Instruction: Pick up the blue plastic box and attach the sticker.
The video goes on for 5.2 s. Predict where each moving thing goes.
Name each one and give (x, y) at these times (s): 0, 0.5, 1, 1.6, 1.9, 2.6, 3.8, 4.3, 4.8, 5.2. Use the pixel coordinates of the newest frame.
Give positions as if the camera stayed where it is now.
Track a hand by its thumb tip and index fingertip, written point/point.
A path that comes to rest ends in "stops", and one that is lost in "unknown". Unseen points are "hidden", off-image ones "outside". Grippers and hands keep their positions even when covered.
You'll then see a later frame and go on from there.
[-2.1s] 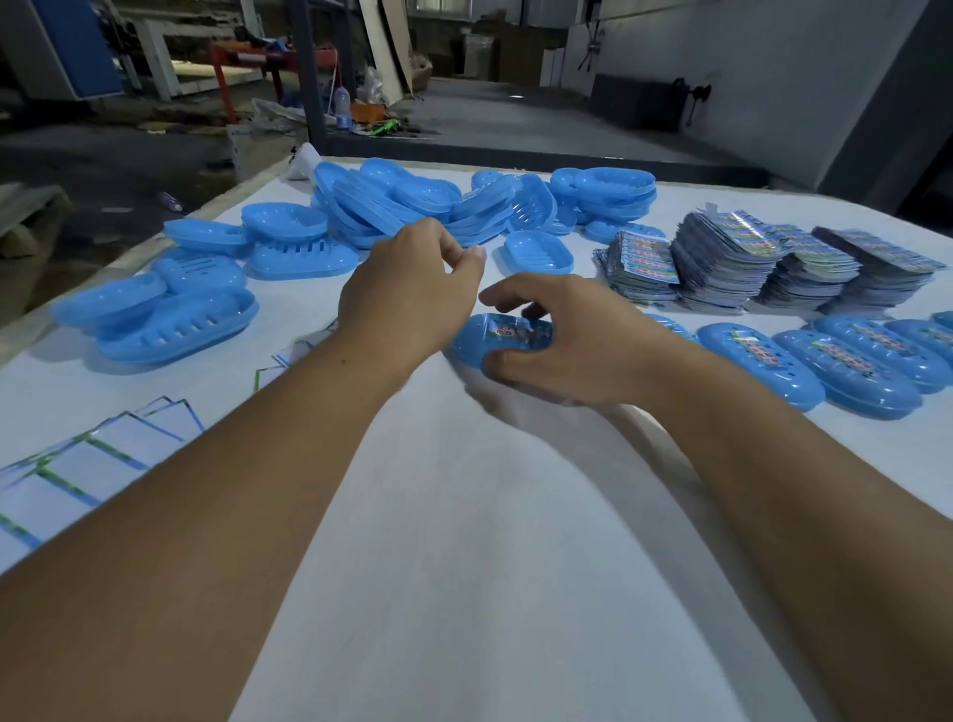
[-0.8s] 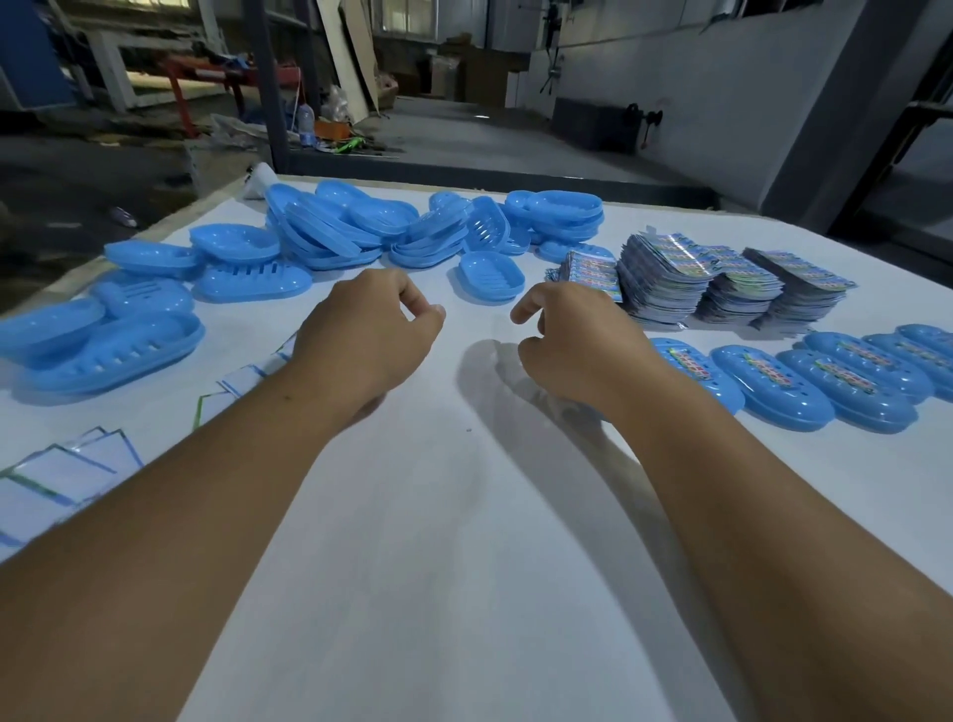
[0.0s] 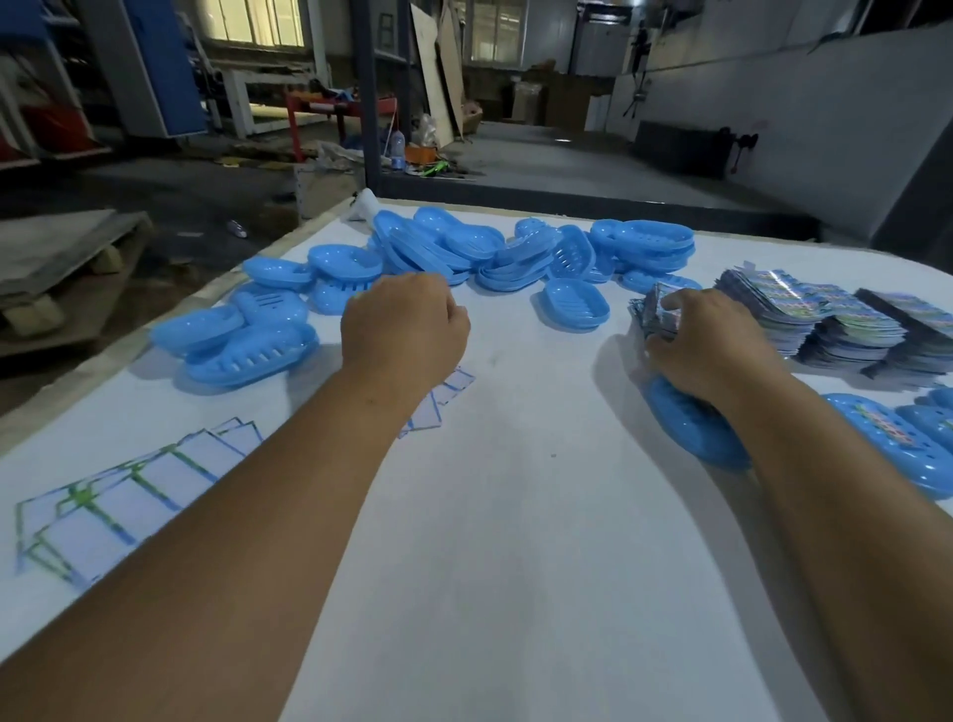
blue slotted plastic soap box: (256, 354) (204, 361) (350, 352) (537, 341) (549, 377) (552, 384) (537, 385) stops
colorful sticker sheet: hidden hidden hidden hidden hidden (671, 303) (544, 322) (553, 350) (566, 356) (569, 365)
small colorful sticker: hidden hidden hidden hidden hidden hidden (548, 279) (553, 304) (562, 310) hidden
small colorful sticker: hidden hidden hidden hidden hidden hidden (546, 306) (553, 333) (563, 339) hidden
left hand: (456, 296)/(441, 306) (302, 326)/(307, 301) (414, 235)/(451, 217) (478, 317)/(499, 284) (524, 344)/(527, 327) (527, 350)/(531, 346) (531, 293)/(533, 310) (512, 295)/(511, 325) (539, 299)/(546, 316) (543, 304)/(550, 320)
right hand: (661, 338)/(664, 304) (620, 321)/(621, 297) (564, 328)/(566, 304) (522, 363)/(536, 321) (534, 396)/(530, 351) (695, 346)/(684, 346) (576, 280)/(591, 263) (576, 300)/(591, 273) (565, 309)/(579, 319) (562, 310)/(560, 335)

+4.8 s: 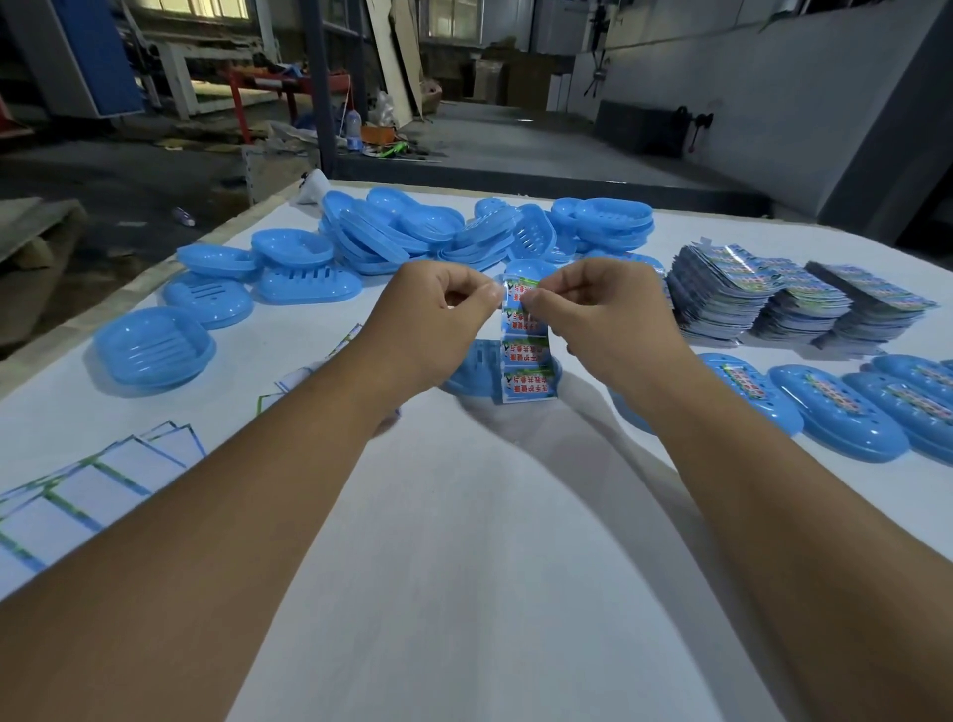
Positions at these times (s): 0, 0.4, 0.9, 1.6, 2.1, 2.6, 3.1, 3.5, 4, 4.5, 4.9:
colorful sticker sheet: (526, 339) (530, 348) (536, 354) (509, 347) (496, 280) (519, 247) (496, 269) (496, 270) (502, 258) (475, 262) (439, 321)
small colorful sticker: (520, 292) hidden hidden hidden (532, 302) (526, 291) (515, 305) (511, 312) (530, 294) (537, 289) (554, 286)
small colorful sticker: (523, 322) hidden hidden hidden (507, 286) (523, 264) (516, 267) (509, 269) (502, 272) (476, 275) (446, 322)
left hand: (496, 281)/(504, 298) (500, 286)/(508, 302) (503, 290)/(513, 303) (505, 301)/(509, 288) (475, 256)/(444, 216) (490, 285)/(499, 304) (500, 291)/(511, 310) (502, 296)/(509, 309) (462, 289)/(469, 317) (444, 279)/(442, 309) (405, 296)/(376, 319)
right hand: (523, 290)/(538, 300) (520, 291)/(519, 317) (524, 295)/(519, 324) (525, 281)/(506, 305) (550, 281)/(544, 250) (540, 291)/(527, 281) (527, 299)/(521, 307) (523, 295)/(515, 313) (555, 282)/(544, 303) (572, 283)/(562, 296) (584, 274)/(571, 289)

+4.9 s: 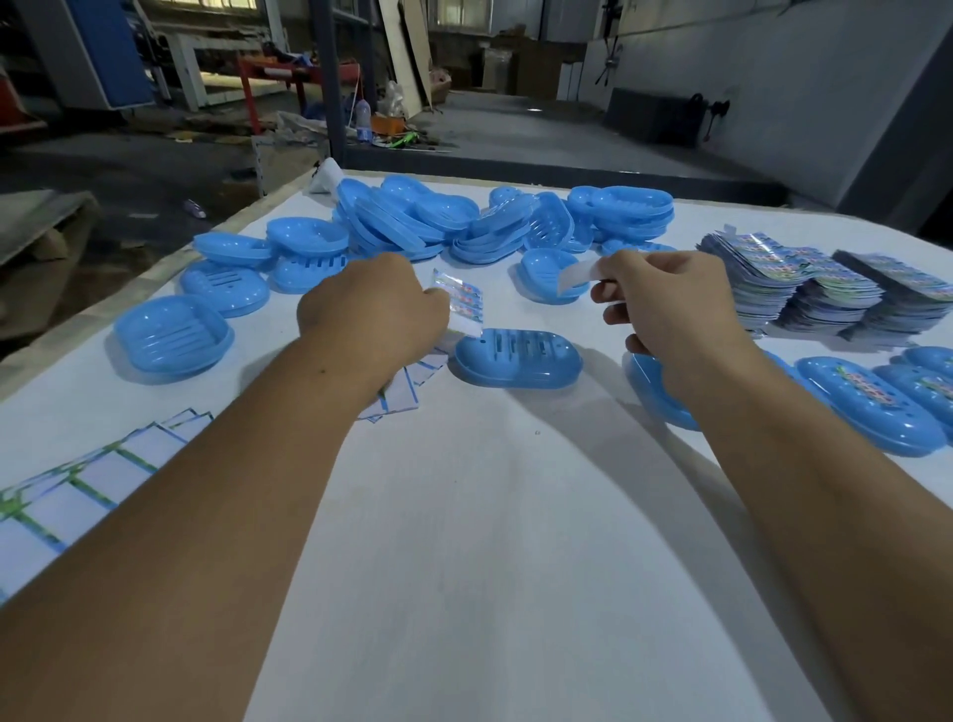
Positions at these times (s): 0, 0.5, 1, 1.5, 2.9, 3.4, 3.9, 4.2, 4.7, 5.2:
colorful sticker sheet: (457, 310) (419, 340) hidden hidden hidden hidden hidden hidden hidden hidden
small colorful sticker: (576, 274) (562, 283) (541, 302) (539, 289) (521, 340) (523, 341) hidden hidden hidden (527, 344)
small colorful sticker: (465, 311) (422, 346) hidden hidden hidden hidden hidden hidden hidden hidden
left hand: (424, 284)/(394, 307) (395, 312)/(345, 311) (544, 280)/(546, 293) (533, 263)/(523, 291) (506, 331)/(493, 350) (516, 335)/(491, 355) (515, 326)/(479, 331) (506, 321)/(477, 324) (517, 317)/(477, 318) (465, 262)/(450, 280)
right hand: (608, 261)/(594, 277) (592, 271)/(580, 293) (553, 280)/(555, 304) (553, 263)/(543, 297) (532, 330)/(553, 354) (528, 335)/(552, 359) (530, 331)/(559, 360) (533, 327)/(572, 341) (532, 326)/(574, 343) (507, 357)/(497, 296)

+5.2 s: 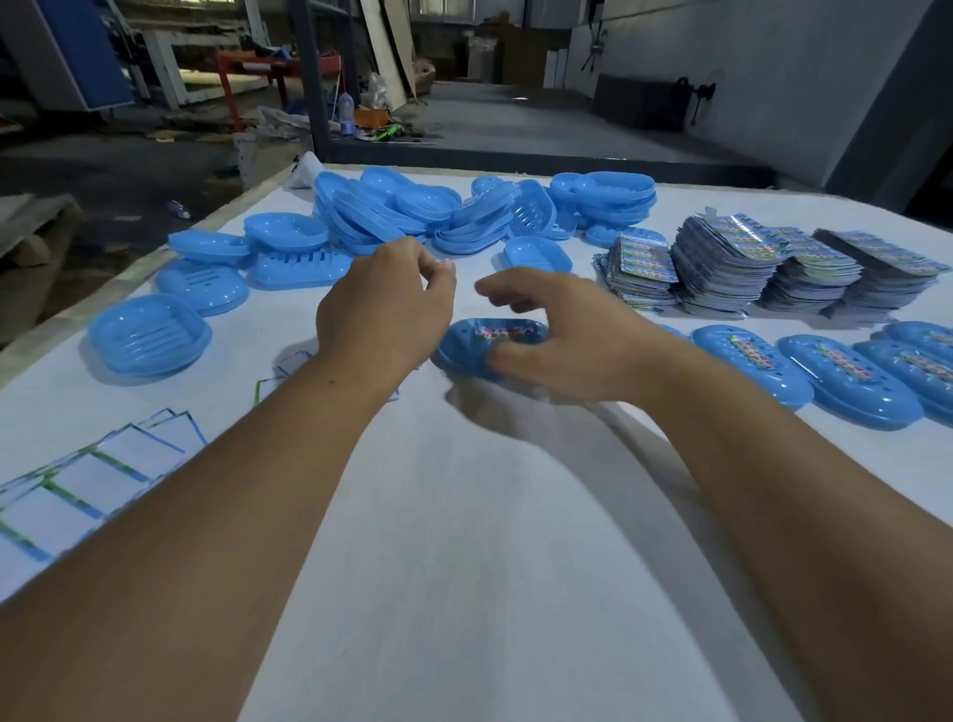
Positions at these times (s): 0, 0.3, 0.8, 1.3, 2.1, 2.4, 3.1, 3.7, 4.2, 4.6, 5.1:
blue slotted plastic soap box: (497, 345) (526, 364) (597, 377) (681, 390) hidden hidden hidden hidden hidden (668, 396) (668, 396)
blue slotted plastic soap box: (302, 268) (302, 268) (302, 268) (302, 268) (302, 268) (300, 264) (284, 281) (372, 240) (510, 342) (517, 351) (514, 354)
colorful sticker sheet: hidden hidden hidden hidden (401, 335) (401, 335) (401, 335) (401, 335) (407, 338) (412, 340) (404, 314)
small colorful sticker: (508, 332) (525, 341) hidden hidden hidden hidden hidden hidden hidden hidden hidden
left hand: (443, 252)/(429, 270) (458, 261)/(439, 275) (459, 278)/(445, 288) (463, 281)/(447, 293) (377, 264)/(372, 281) (338, 269)/(327, 253) (371, 277)/(326, 262) (399, 258)/(379, 228) (508, 369)/(520, 284) (422, 292)/(408, 276) (423, 319)/(395, 275)
right hand: (488, 346)/(476, 285) (482, 350)/(492, 277) (540, 336)/(558, 298) (631, 334)/(603, 301) (532, 334)/(522, 321) (526, 334)/(521, 322) (525, 334)/(520, 323) (525, 317)/(521, 293) (502, 390)/(490, 283) (493, 371)/(509, 319) (491, 370)/(508, 322)

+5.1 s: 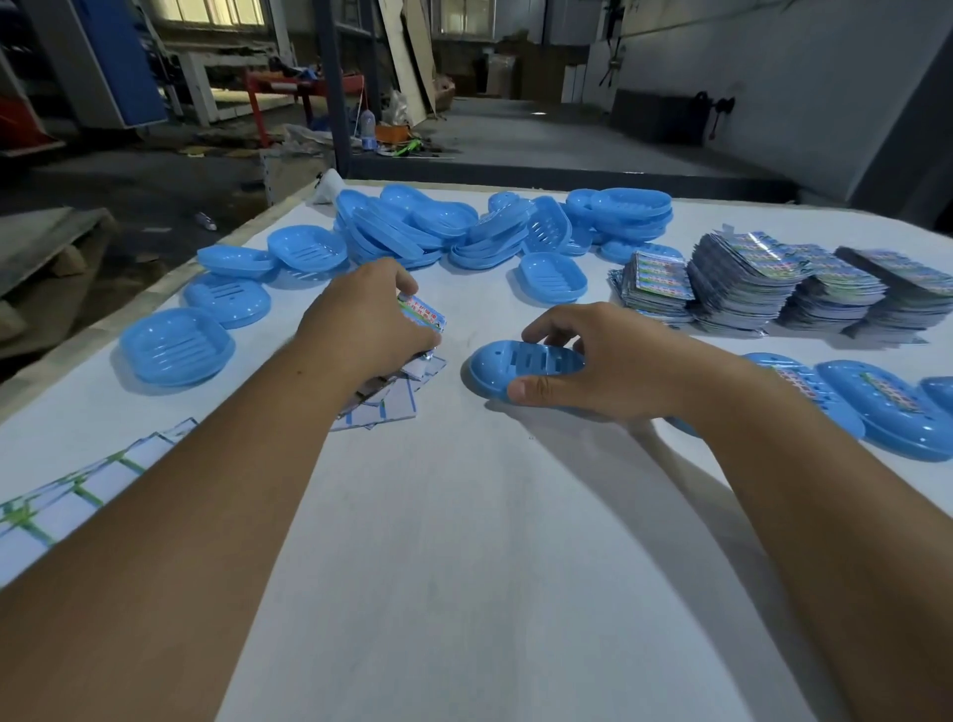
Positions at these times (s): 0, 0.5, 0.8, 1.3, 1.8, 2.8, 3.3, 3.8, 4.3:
colorful sticker sheet: (420, 327) (484, 290) (499, 283) (525, 273) (528, 281) (535, 282) (533, 282) (522, 291) (499, 292)
small colorful sticker: hidden (477, 310) (495, 302) (521, 290) (524, 297) (527, 301) (528, 303) (542, 306) (547, 304)
left hand: (438, 334)/(412, 290) (475, 268)/(440, 255) (473, 256)/(437, 248) (481, 277)/(448, 258) (502, 291)/(464, 272) (516, 300)/(491, 291) (510, 297)/(482, 295) (482, 300)/(458, 290) (452, 293)/(443, 282)
right hand: (504, 386)/(522, 337) (516, 302)/(518, 313) (532, 296)/(528, 324) (559, 288)/(551, 320) (517, 290)/(535, 326) (540, 296)/(530, 325) (541, 302)/(533, 326) (561, 309)/(555, 332) (577, 303)/(566, 325)

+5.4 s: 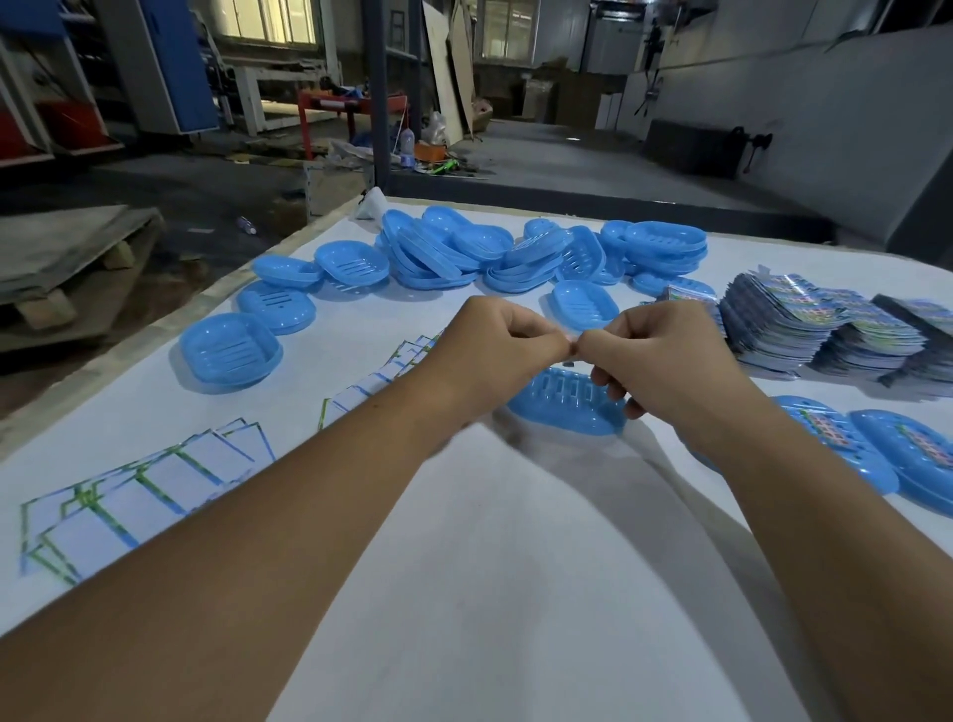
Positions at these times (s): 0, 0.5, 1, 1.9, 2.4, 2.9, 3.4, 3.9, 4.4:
small colorful sticker: (572, 354) (567, 337) (568, 331) (565, 379) (567, 383) (568, 384) (565, 384) (563, 384) (575, 388)
left hand: (569, 342)/(572, 354) (569, 309)/(556, 335) (553, 313)/(547, 334) (563, 374)/(552, 377) (559, 377)/(535, 388) (557, 376)/(532, 391) (555, 356)/(524, 358) (525, 312)/(496, 341) (521, 315)/(499, 337)
right hand: (577, 341)/(592, 364) (572, 322)/(563, 345) (589, 329)/(592, 356) (569, 377)/(602, 406) (574, 382)/(613, 412) (575, 382)/(605, 412) (579, 369)/(610, 404) (599, 343)/(636, 382) (533, 394)/(549, 340)

